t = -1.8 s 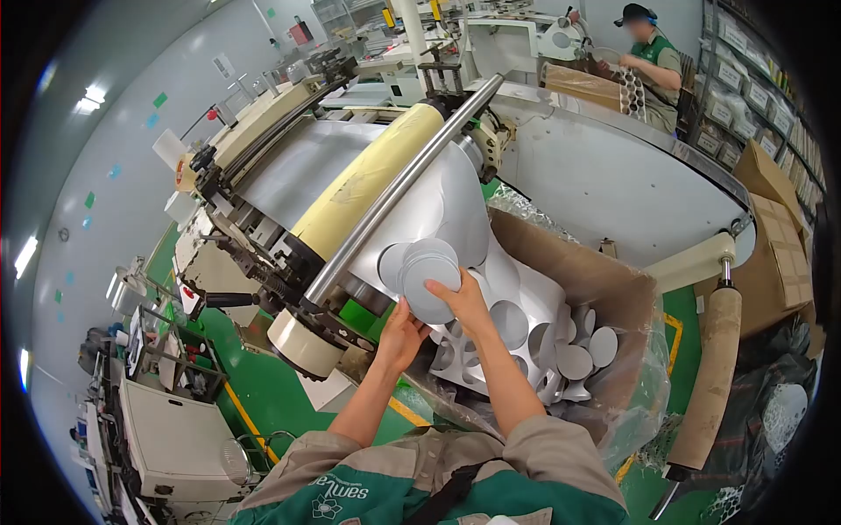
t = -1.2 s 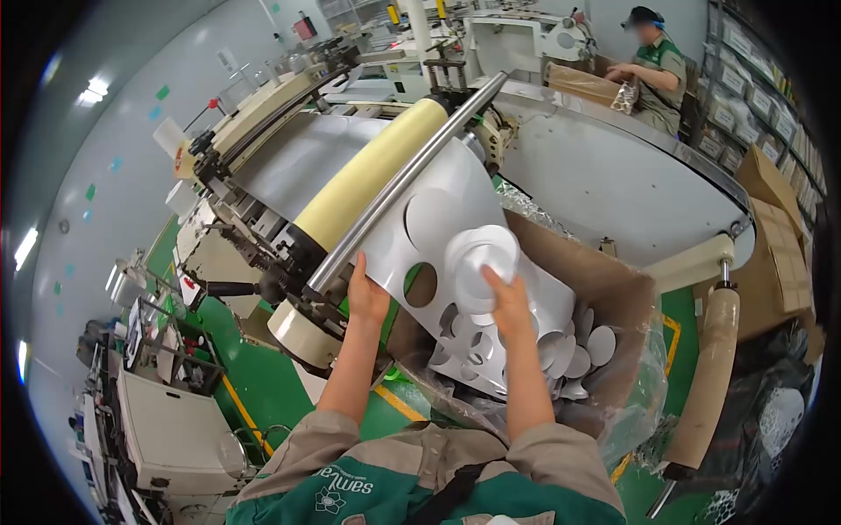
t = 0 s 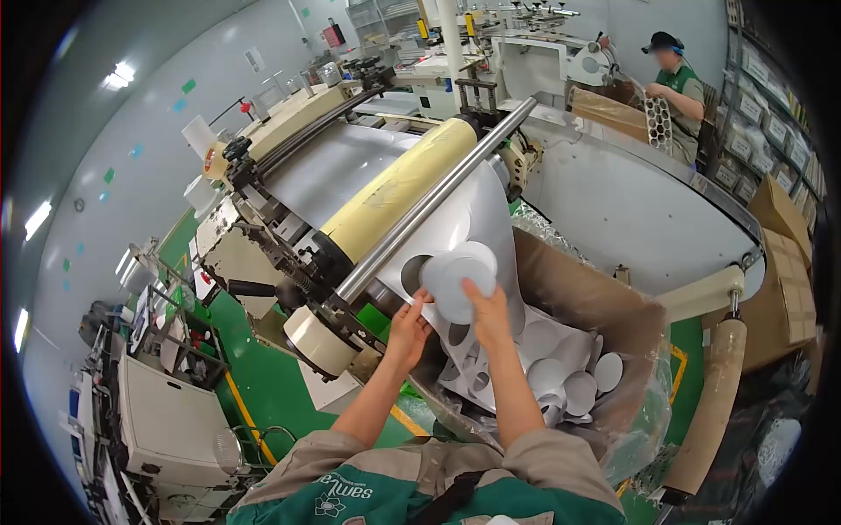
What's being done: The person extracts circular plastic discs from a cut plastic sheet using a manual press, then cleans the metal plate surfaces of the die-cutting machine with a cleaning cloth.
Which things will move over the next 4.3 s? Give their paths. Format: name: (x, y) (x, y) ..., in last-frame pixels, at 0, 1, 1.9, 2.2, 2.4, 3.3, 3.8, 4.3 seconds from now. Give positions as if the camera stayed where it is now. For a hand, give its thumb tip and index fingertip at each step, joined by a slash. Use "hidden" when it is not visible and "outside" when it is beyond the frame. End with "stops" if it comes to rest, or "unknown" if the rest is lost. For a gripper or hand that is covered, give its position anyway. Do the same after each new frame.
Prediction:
stack of white plastic discs: (460, 280) (498, 285) (508, 268) (501, 258) (452, 267) (444, 265) (527, 272) (445, 271)
die-cut silvery plastic sheet: (463, 230) (455, 239) (423, 285) (432, 270) (412, 254) (434, 229) (442, 259) (425, 231)
left hand: (417, 298)/(426, 290) (391, 277)/(405, 269) (387, 272)/(397, 272) (379, 259)/(392, 255) (401, 281)/(414, 280) (409, 289)/(415, 278) (370, 267)/(384, 256) (419, 297)/(432, 294)
right hand: (466, 282)/(468, 271) (501, 285)/(506, 272) (515, 263)/(513, 254) (506, 257)/(505, 247) (450, 268)/(455, 252) (443, 263)/(446, 250) (535, 270)/(528, 262) (446, 273)/(449, 257)

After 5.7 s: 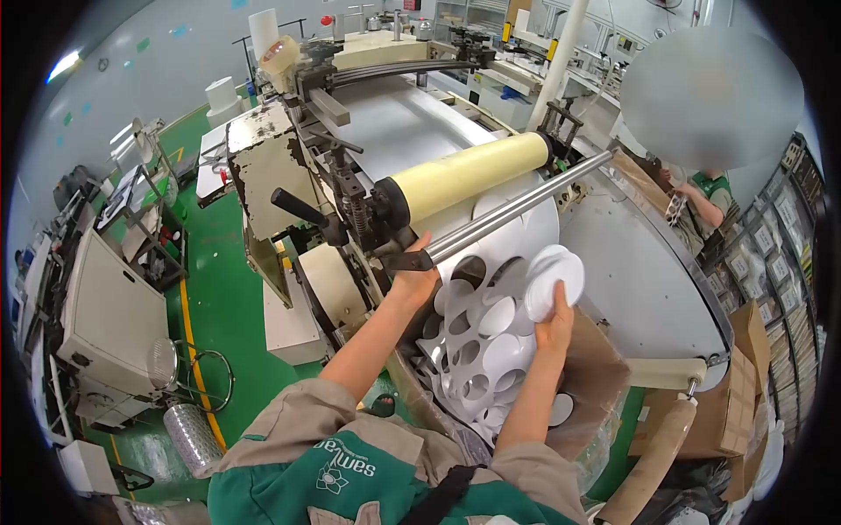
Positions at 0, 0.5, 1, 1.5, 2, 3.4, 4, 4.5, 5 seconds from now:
stack of white plastic discs: (553, 282) (516, 282) (495, 259) (551, 290) (487, 263) hidden hidden hidden hidden
stack of white plastic discs: hidden hidden hidden hidden hidden hidden (523, 342) (510, 320) (496, 269)
die-cut silvery plastic sheet: (486, 249) (477, 245) (471, 226) (494, 259) (523, 232) (500, 261) (504, 268) (513, 259) (497, 234)
left hand: (426, 238)/(437, 233) (437, 256)/(445, 253) (434, 244)/(443, 239) (425, 221)/(439, 214) (460, 292)/(465, 283) (449, 215)/(452, 216) (495, 340)/(496, 334) (499, 338)/(500, 329) (463, 282)/(458, 269)
right hand: (560, 285)/(557, 274) (522, 282)/(526, 271) (499, 254)/(501, 243) (560, 290)/(556, 282) (495, 258)/(490, 249) outside (535, 358)/(539, 350) (532, 329)/(529, 317) (514, 279)/(512, 266)

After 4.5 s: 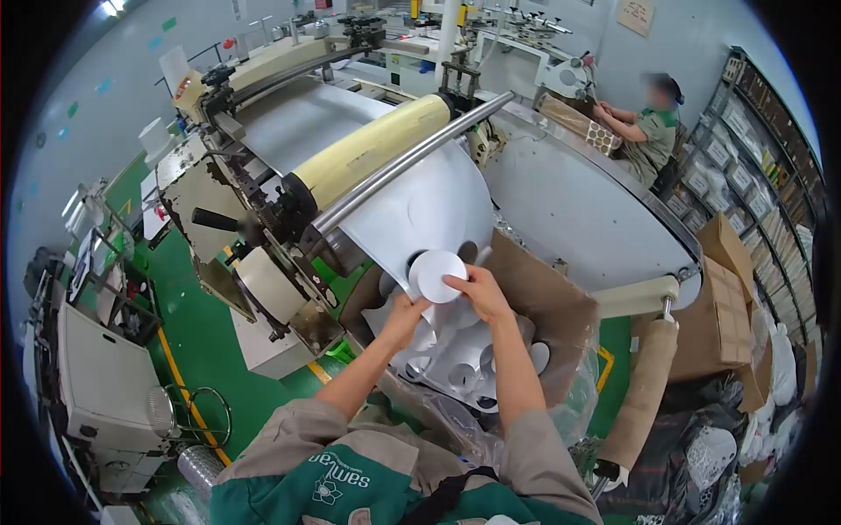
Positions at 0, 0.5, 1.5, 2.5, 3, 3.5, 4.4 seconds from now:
stack of white plastic discs: (438, 276) (407, 229) (490, 247) (394, 210) (458, 221) (394, 223) (399, 238)
die-cut silvery plastic sheet: (427, 217) (403, 196) (412, 210) (424, 185) (411, 207) (420, 188) (373, 203)
left hand: (432, 296)/(433, 287) (380, 249)/(374, 239) (347, 226)/(353, 218) (349, 218)/(359, 209) (339, 211)/(349, 203) (361, 228)/(375, 222) (374, 242)/(386, 236)
right hand: (460, 279)/(458, 268) (426, 234)/(424, 223) (487, 249)/(478, 244) (399, 211)/(397, 203) (463, 221)/(466, 212) (401, 218)/(399, 209) (396, 223)/(395, 211)

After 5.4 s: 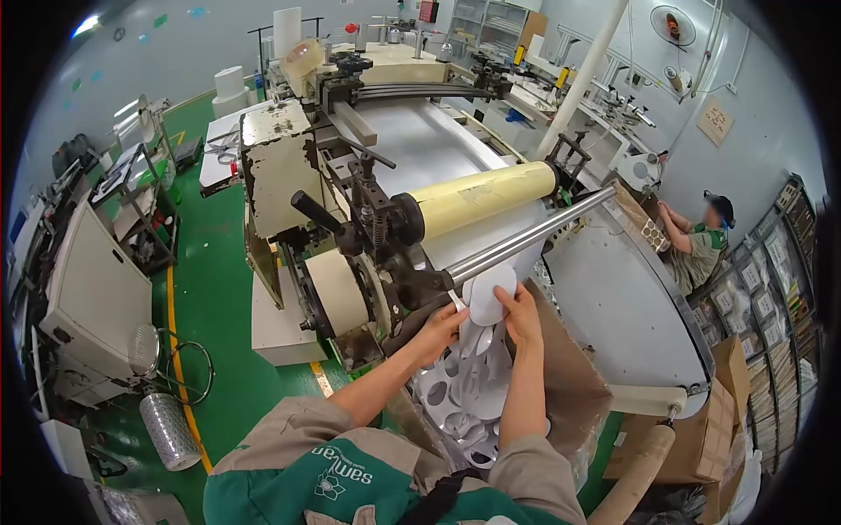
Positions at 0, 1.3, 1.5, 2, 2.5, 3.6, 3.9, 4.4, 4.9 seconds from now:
stack of white plastic discs: (490, 293) (505, 267) (489, 277) (553, 285) (483, 294) (515, 280) (551, 289) (493, 288) (510, 274)
die-cut silvery plastic sheet: (486, 247) (461, 259) (461, 254) (479, 253) (479, 245) (481, 246) (488, 275) (484, 248) (475, 249)
left hand: (463, 302)/(472, 299) (443, 245)/(459, 250) (455, 280)/(465, 280) (438, 253)/(441, 263) (459, 294)/(473, 297) (452, 282)/(459, 279) (436, 264)/(445, 262) (456, 284)/(467, 284) (442, 254)/(459, 256)
right hand: (499, 289)/(498, 276) (511, 266)/(515, 255) (489, 268)/(491, 256) (562, 286)/(556, 276) (489, 277)/(488, 268) (523, 279)/(523, 269) (557, 290)/(552, 282) (500, 288)/(503, 277) (517, 272)/(518, 261)

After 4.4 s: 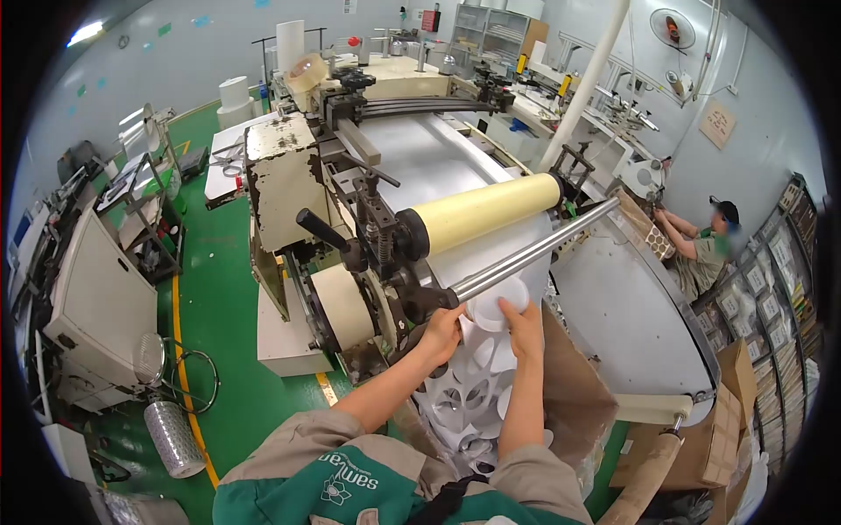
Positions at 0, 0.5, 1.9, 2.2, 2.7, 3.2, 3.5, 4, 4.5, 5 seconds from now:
stack of white plastic discs: (498, 302) (515, 288) (554, 309) (533, 298) (518, 306) (514, 293) (526, 307) (510, 270) (559, 309) (491, 291)
die-cut silvery plastic sheet: (489, 262) (480, 264) (490, 295) (484, 294) (488, 261) (483, 262) (487, 258) (471, 269) (485, 272) (506, 260)
left hand: (461, 299)/(473, 299) (447, 269)/(464, 271) (445, 284)/(450, 285) (440, 264)/(435, 276) (446, 293)/(461, 290) (448, 277)/(453, 279) (454, 295)/(462, 293) (449, 274)/(454, 276) (443, 277)/(443, 287) (459, 294)/(474, 295)
right hand: (505, 303)/(508, 291) (523, 286)/(523, 275) (564, 309)/(560, 300) (548, 298)/(543, 287) (531, 302)/(534, 292) (524, 291)/(522, 279) (528, 304)/(534, 294) (499, 278)/(502, 269) (564, 304)/(566, 296) (497, 286)/(499, 274)

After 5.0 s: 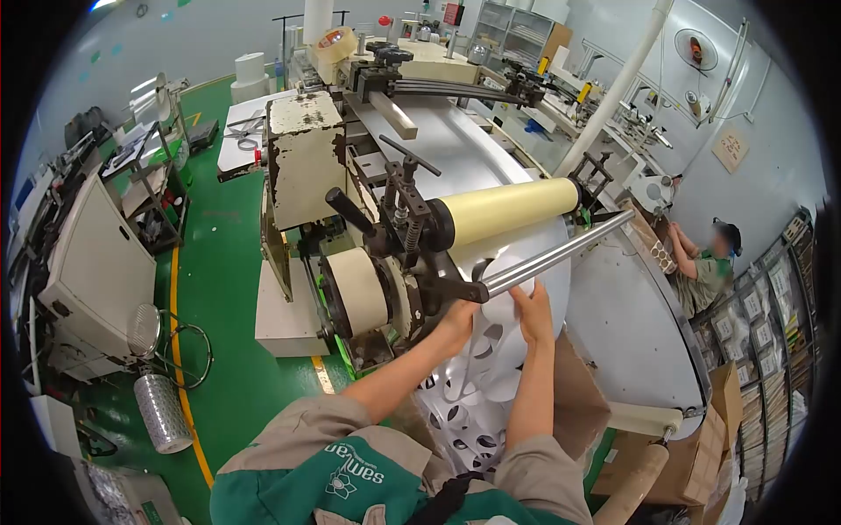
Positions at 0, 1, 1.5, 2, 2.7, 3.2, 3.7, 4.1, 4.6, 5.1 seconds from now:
stack of white plastic discs: (509, 289) (511, 303) (544, 290) (543, 309) (508, 288) (563, 288) (551, 307) (552, 293) (514, 306) (579, 321)
die-cut silvery plastic sheet: (526, 260) (485, 269) (504, 264) (507, 265) (503, 253) (506, 266) stops
left hand: (477, 289)/(490, 291) (488, 320)/(497, 319) (463, 263)/(461, 269) (472, 295)/(477, 293) (479, 296)/(480, 304) (467, 257)/(469, 256) (480, 292)/(479, 304) (464, 260)/(467, 264) (488, 319)/(490, 330) (467, 264)/(472, 268)
right hand: (516, 284)/(516, 273) (514, 297)/(520, 282) (556, 287)/(553, 278) (554, 305)/(551, 297) (520, 286)/(522, 272) (570, 290)/(565, 282) (560, 307)/(561, 297) (561, 294)/(557, 283) (520, 300)/(523, 285) (587, 323)/(582, 312)

